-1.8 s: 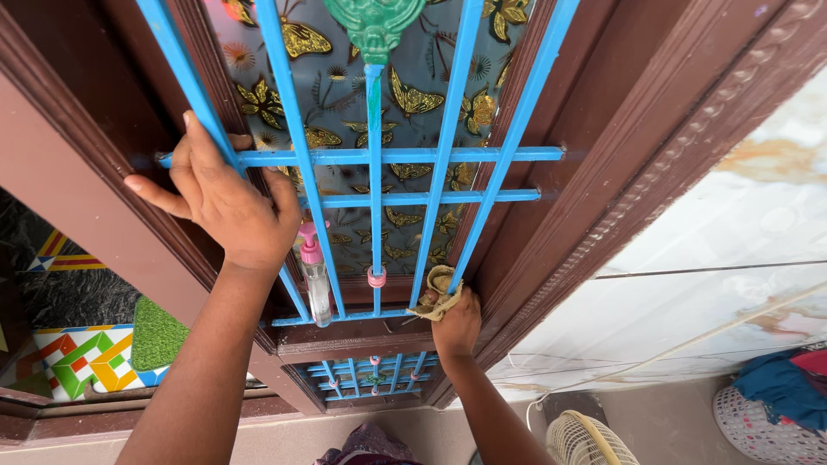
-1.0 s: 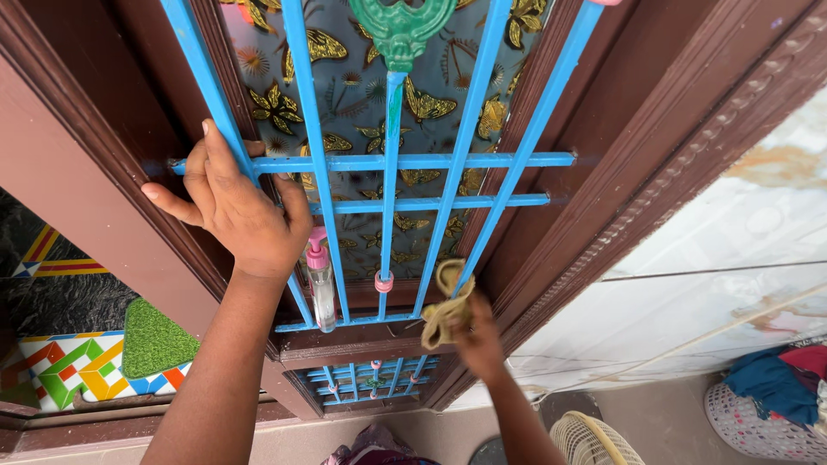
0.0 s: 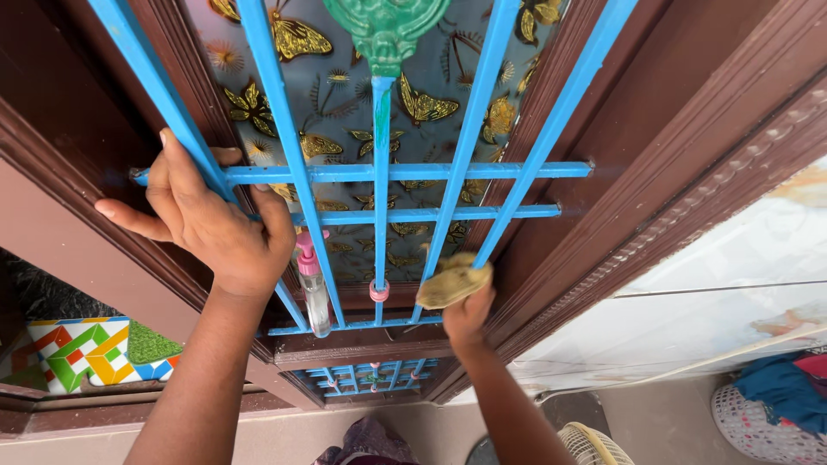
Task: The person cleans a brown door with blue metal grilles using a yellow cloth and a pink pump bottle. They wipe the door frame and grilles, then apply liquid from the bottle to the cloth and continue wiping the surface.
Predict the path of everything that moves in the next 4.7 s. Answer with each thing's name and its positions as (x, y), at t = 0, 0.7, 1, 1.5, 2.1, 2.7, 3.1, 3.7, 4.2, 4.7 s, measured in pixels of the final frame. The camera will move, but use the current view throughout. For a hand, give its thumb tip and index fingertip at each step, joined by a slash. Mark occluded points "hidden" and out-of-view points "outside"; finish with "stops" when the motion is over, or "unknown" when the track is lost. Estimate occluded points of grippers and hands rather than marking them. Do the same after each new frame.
yellow cloth: (452, 283) (457, 327) (416, 267) (408, 260) (395, 307) (427, 330) (357, 259) (368, 278) (381, 305) (375, 306)
left hand: (251, 190)/(159, 143) (243, 188)/(150, 145) (247, 188)/(154, 143) (252, 187)/(159, 143) (248, 186)/(153, 141) (248, 180)/(145, 136) (254, 184)/(157, 135) (260, 186)/(170, 144) (261, 185)/(173, 142) (265, 187)/(182, 147)
right hand: (450, 271)/(459, 257) (467, 338)/(472, 326) (441, 267)/(448, 239) (444, 254)/(430, 234) (419, 297)/(421, 282) (433, 329)/(440, 321) (379, 232)/(375, 230) (381, 282)/(387, 274) (383, 315)/(384, 300) (382, 306)/(377, 298)

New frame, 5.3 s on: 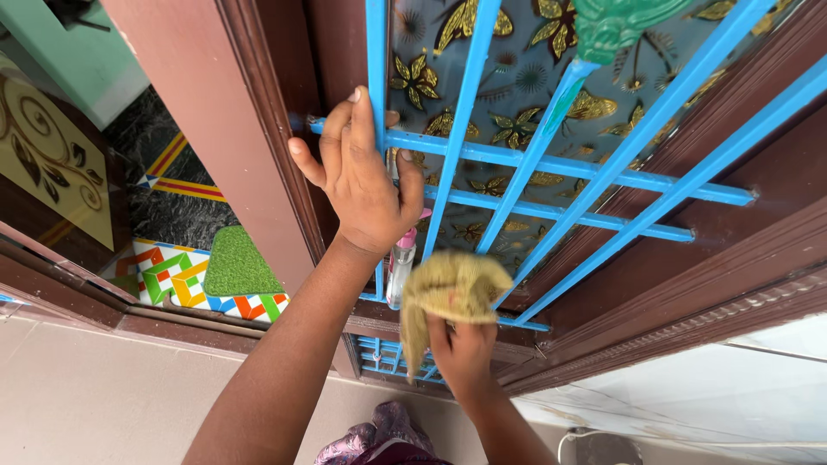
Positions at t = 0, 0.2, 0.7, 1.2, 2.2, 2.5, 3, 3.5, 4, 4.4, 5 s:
yellow cloth: (450, 292) (460, 241) (439, 251) (435, 260) (397, 261) (395, 296) (428, 349) (442, 375) (451, 378) (451, 374) (434, 376)
clear bottle with pink pump: (402, 264) (402, 264) (402, 264) (402, 264) (402, 264) (402, 264) (402, 264) (395, 253) (409, 264) (402, 277) (398, 316)
left hand: (399, 152)/(349, 90) (397, 154)/(350, 94) (396, 152)/(349, 90) (392, 146)/(340, 87) (308, 273)/(324, 261) (356, 292)/(362, 268) (394, 335)/(394, 293) (427, 314)/(388, 268) (422, 301)/(389, 265) (410, 302)/(390, 273) (405, 355)/(385, 313)
right hand: (431, 306)/(440, 294) (429, 250)/(442, 234) (421, 262)/(434, 247) (416, 276)/(429, 273) (376, 266)/(381, 245) (364, 314)/(377, 285) (429, 367)/(422, 358) (456, 364)/(462, 350) (457, 366)/(469, 350) (460, 363)/(465, 348) (440, 366)/(439, 354)

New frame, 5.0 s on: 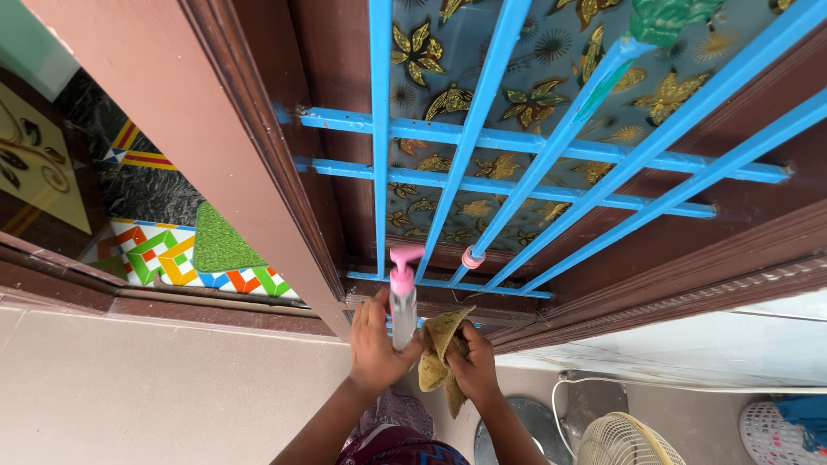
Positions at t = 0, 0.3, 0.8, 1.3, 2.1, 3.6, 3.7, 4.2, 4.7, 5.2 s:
yellow cloth: (441, 351) (431, 365) (433, 385) (442, 377) (504, 349) (411, 277) (443, 280) (411, 268) (461, 277) (378, 269)
clear bottle with pink pump: (403, 301) (405, 316) (401, 345) (397, 344) (446, 332) (330, 339) (328, 342) (326, 355) (312, 357) (327, 351)
left hand: (411, 336)/(387, 295) (412, 346)/(393, 307) (413, 346)/(363, 295) (408, 317)/(395, 292) (448, 342)/(447, 310) (340, 339)/(327, 310) (338, 339)/(324, 309) (341, 350)/(326, 319) (324, 349)/(308, 318) (336, 347)/(323, 316)
right hand: (445, 341)/(444, 328) (435, 362)/(428, 331) (413, 397)/(409, 348) (422, 379)/(427, 350) (496, 355)/(514, 336) (394, 292)/(405, 290) (424, 297)/(437, 292) (369, 295)/(378, 273) (426, 312)/(435, 278) (365, 306)/(347, 279)

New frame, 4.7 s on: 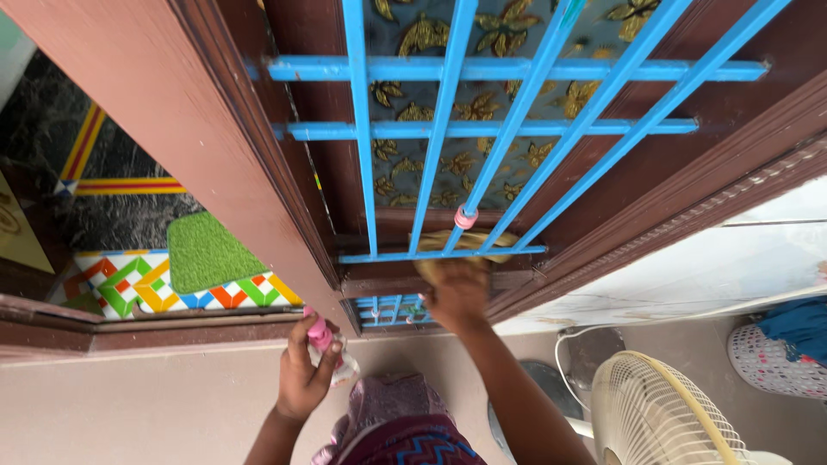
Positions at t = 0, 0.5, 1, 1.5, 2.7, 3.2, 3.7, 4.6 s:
yellow cloth: (459, 254) (376, 258) (478, 259) (494, 300) (505, 261) (464, 270) (430, 259) (438, 259)
clear bottle with pink pump: (329, 349) (340, 345) (376, 332) (380, 329) (391, 338) (400, 335) (350, 339) (332, 344)
left hand: (337, 343)/(316, 314) (348, 340)/(330, 311) (383, 331)/(368, 303) (388, 329)/(375, 298) (395, 333)/(384, 301) (407, 335)/(397, 303) (358, 336)/(340, 306) (339, 341)/(319, 312)
right hand: (429, 294)/(434, 259) (368, 297)/(347, 273) (461, 286)/(456, 255) (507, 311)/(509, 300) (485, 281)/(493, 252) (457, 302)/(451, 268) (386, 296)/(393, 261) (412, 290)/(423, 259)

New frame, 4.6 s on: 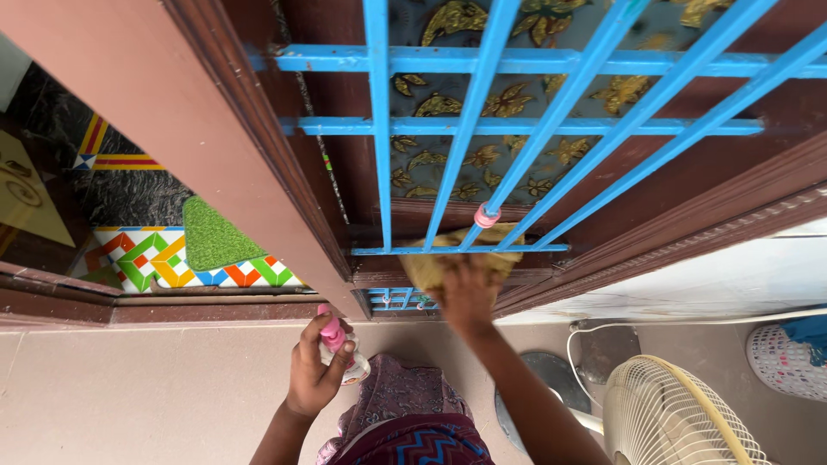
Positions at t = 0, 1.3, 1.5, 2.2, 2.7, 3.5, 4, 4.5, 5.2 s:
yellow cloth: (456, 261) (378, 270) (423, 266) (376, 269) (493, 279) (402, 278) (524, 269) (383, 257) (524, 266)
clear bottle with pink pump: (342, 349) (345, 359) (348, 360) (369, 391) (346, 397) (355, 393) (368, 393) (369, 391) (384, 394)
left hand: (350, 346)/(330, 316) (354, 355)/(330, 327) (357, 357)/(332, 330) (376, 385)/(354, 361) (353, 389)/(327, 367) (365, 386)/(338, 363) (376, 387)/(350, 360) (377, 385)/(351, 358) (392, 388)/(369, 357)
right hand: (428, 292)/(441, 260) (363, 283)/(361, 257) (427, 287)/(416, 260) (371, 306)/(349, 285) (504, 298)/(476, 292) (413, 293)/(392, 282) (504, 286)/(509, 259) (366, 276)/(358, 248) (495, 296)/(508, 262)

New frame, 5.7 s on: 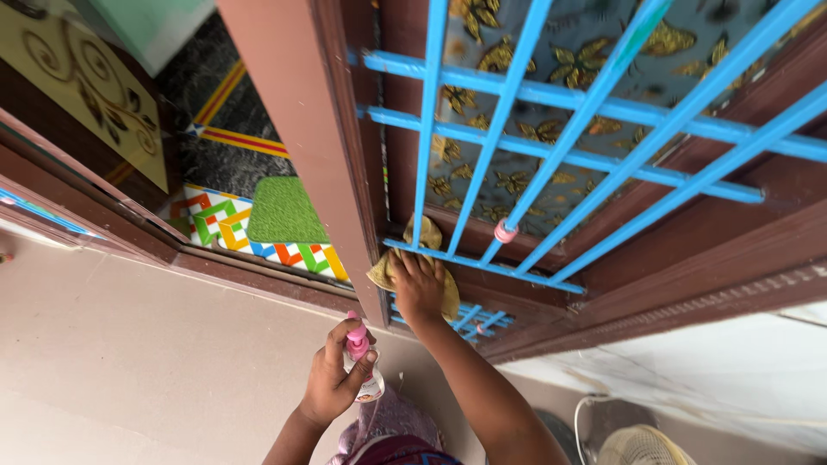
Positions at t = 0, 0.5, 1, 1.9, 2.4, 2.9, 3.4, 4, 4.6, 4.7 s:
yellow cloth: (416, 262) (406, 351) (423, 358) (339, 188) (363, 222) (354, 197) (352, 187) (374, 247) outside outside
clear bottle with pink pump: (363, 362) (334, 242) (365, 237) (293, 320) (294, 342) (308, 334) (295, 338) (275, 358) (284, 354) (287, 356)
left hand: (374, 355)/(358, 322) (341, 211)/(319, 154) (386, 214)/(369, 166) (302, 305)/(275, 269) (305, 327)/(279, 289) (316, 321)/(291, 283) (306, 325)/(281, 288) (284, 343)/(256, 306) (292, 336)/(263, 298) (295, 336)/(266, 295)
right hand: (395, 277)/(394, 252) (406, 324)/(396, 309) (421, 336)/(411, 323) (310, 208)/(313, 177) (350, 223)/(390, 186) (323, 195)/(385, 155) (329, 195)/(385, 161) (379, 264)/(368, 249) outside outside

